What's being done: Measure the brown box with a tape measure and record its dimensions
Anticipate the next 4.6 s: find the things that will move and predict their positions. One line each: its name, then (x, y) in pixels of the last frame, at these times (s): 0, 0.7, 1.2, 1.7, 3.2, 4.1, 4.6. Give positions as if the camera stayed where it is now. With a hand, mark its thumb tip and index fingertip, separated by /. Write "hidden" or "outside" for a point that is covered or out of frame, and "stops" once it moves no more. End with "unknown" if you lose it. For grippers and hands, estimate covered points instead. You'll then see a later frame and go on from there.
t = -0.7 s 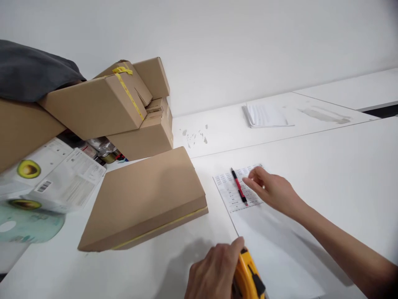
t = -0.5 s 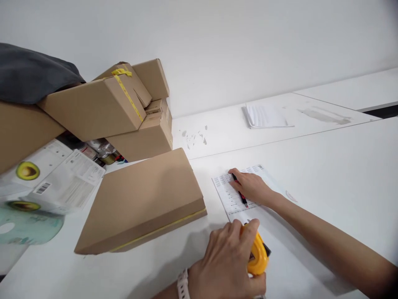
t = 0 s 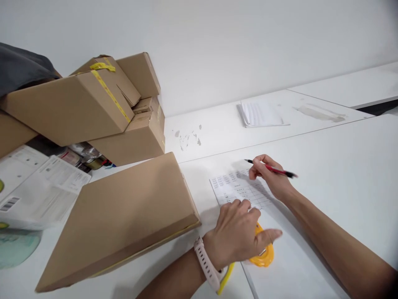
yellow tape measure: (261, 249) (255, 244) stops
red and black pen: (271, 169) (262, 170) stops
left hand: (281, 234)/(259, 224) (271, 214)/(250, 190) (271, 213)/(251, 190) stops
right hand: (254, 160)/(254, 165) (239, 169)/(246, 173) (241, 171)/(248, 177) stops

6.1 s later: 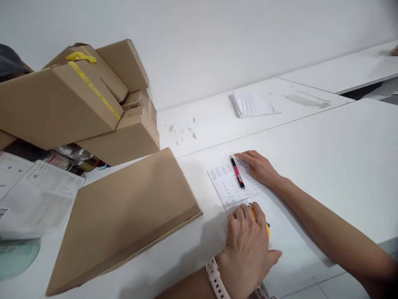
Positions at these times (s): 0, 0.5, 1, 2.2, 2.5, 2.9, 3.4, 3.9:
brown cardboard box with yellow tape: (126, 216) (126, 216) (126, 216) (126, 216) (126, 216) (126, 216) (126, 216) (140, 217)
yellow tape measure: (261, 226) (228, 287) outside (27, 251) outside outside outside outside
left hand: (281, 247)/(255, 204) outside/(219, 246) outside/(39, 269) outside/(37, 226) outside outside outside outside
right hand: (251, 165)/(234, 156) (229, 233)/(221, 246) (217, 178)/(235, 190) (163, 178)/(177, 184) (145, 141)/(156, 152) (116, 168)/(133, 172) (109, 163)/(134, 166) (172, 220)/(171, 195)

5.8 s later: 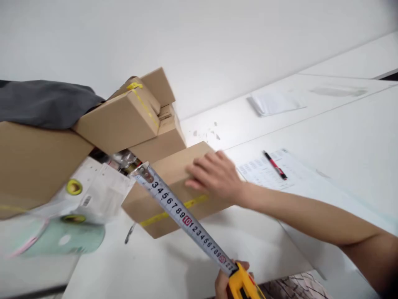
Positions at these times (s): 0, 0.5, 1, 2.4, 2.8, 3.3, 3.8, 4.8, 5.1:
yellow tape measure: hidden hidden (281, 251) (321, 228) stops
red and black pen: (275, 165) (275, 165) (275, 165) (307, 146) (297, 146) (295, 148) (295, 147) (296, 146) (298, 145)
right hand: (187, 182)/(190, 172) (347, 134)/(302, 137) (297, 170)/(305, 181) (279, 145)/(284, 148) (275, 153)/(285, 156) (273, 154)/(283, 157) (274, 154)/(284, 157) stops

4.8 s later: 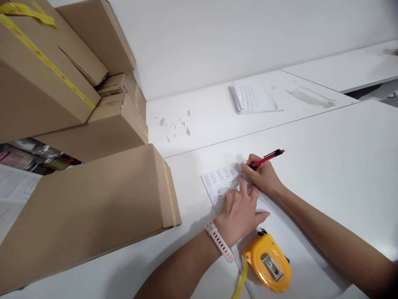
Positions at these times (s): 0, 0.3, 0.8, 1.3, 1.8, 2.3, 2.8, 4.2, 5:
yellow tape measure: (269, 263) (269, 263) (269, 263) (269, 263) (269, 263) (268, 289) outside outside (23, 244)
red and black pen: (264, 159) (266, 159) (266, 159) (265, 159) (255, 176) (254, 176) (254, 176) (254, 176) hidden
left hand: (268, 213)/(253, 186) (268, 214)/(252, 185) (268, 213)/(252, 184) (268, 214)/(253, 185) (272, 228)/(258, 209) outside/(265, 247) unknown
right hand: (242, 166)/(251, 170) (243, 165)/(252, 170) (243, 165)/(252, 170) (243, 165)/(252, 170) (253, 163)/(240, 160) (258, 203)/(246, 207) unknown

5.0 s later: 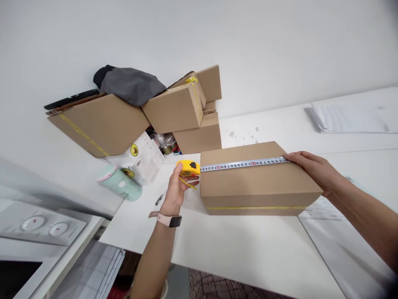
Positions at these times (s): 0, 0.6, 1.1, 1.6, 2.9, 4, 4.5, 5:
brown cardboard box with yellow tape: (255, 179) (255, 179) (255, 179) (255, 179) (261, 178) (260, 174) (261, 184) (251, 177)
yellow tape measure: (188, 169) (187, 188) (282, 255) (284, 246) (207, 235) (271, 267) (238, 263) (211, 260)
left hand: (183, 162)/(191, 165) (189, 190)/(185, 179) (308, 283)/(281, 231) (290, 250)/(285, 226) (222, 235)/(204, 198) (256, 235)/(271, 249) unknown
right hand: (281, 154)/(287, 161) (293, 150)/(302, 158) (241, 143)/(242, 140) (237, 148)/(243, 149) (282, 139)/(278, 145) (264, 147)/(246, 143) (259, 168)/(257, 145) (310, 185)/(303, 169)

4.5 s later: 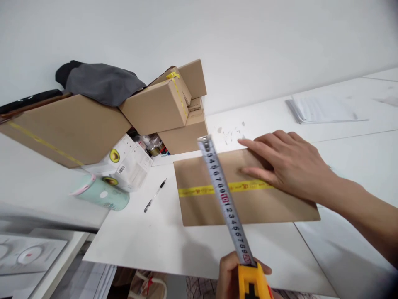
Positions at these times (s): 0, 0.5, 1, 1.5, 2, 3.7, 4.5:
brown cardboard box with yellow tape: (244, 187) (233, 181) (233, 181) (293, 137) (325, 136) (290, 137) (290, 137)
yellow tape measure: (229, 268) (202, 268) (165, 216) (219, 188) (259, 177) (232, 175) (235, 148)
red and black pen: hidden hidden (356, 182) (356, 182) (356, 182) (364, 166) (339, 171)
right hand: (243, 168)/(240, 143) (292, 180)/(285, 164) (279, 177)/(260, 171) (333, 134)/(300, 130) (365, 158)/(347, 159) (337, 168)/(333, 162) (312, 178)/(312, 166)

